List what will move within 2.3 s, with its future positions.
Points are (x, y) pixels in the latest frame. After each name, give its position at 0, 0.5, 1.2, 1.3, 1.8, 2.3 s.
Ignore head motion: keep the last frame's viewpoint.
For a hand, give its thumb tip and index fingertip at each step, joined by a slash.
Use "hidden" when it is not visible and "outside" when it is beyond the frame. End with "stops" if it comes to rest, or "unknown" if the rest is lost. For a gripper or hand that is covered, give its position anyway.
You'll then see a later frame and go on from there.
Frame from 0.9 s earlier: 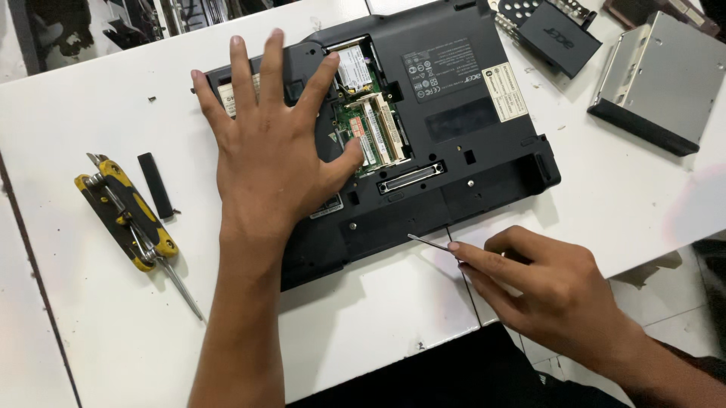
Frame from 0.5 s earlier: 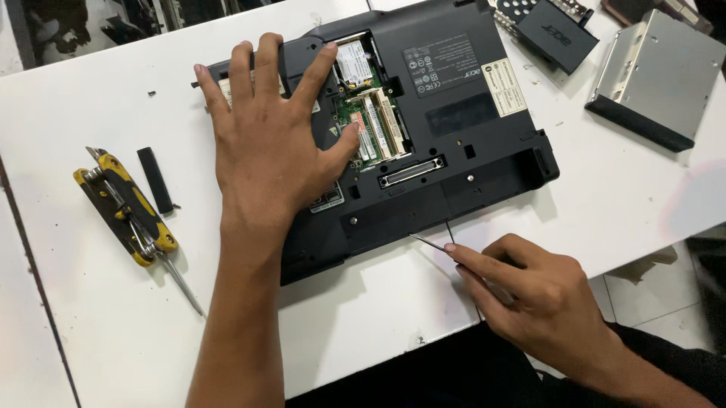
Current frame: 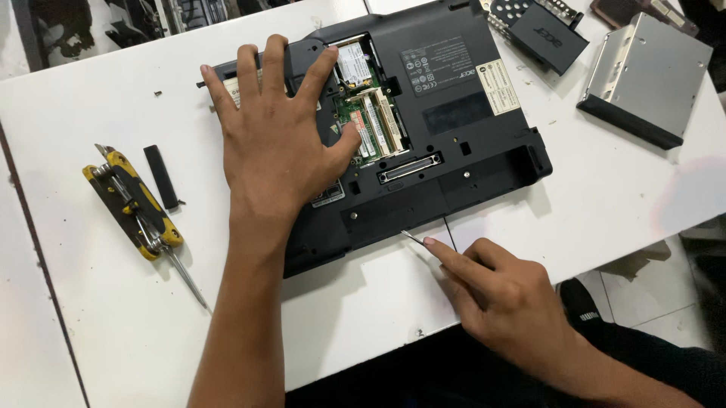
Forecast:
small green-handled screwdriver: (429, 246) (381, 267) (390, 278) (386, 279) (385, 277) (395, 256)
left hand: (353, 118)/(332, 49) (354, 116)/(331, 49) (349, 101)/(330, 49) (351, 104)/(331, 46) (349, 110)/(333, 50) (361, 120)/(341, 59)
right hand: (449, 274)/(429, 239) (407, 288)/(382, 265) (397, 292)/(374, 267) (392, 288)/(369, 267) (396, 288)/(374, 272) (417, 274)/(398, 249)

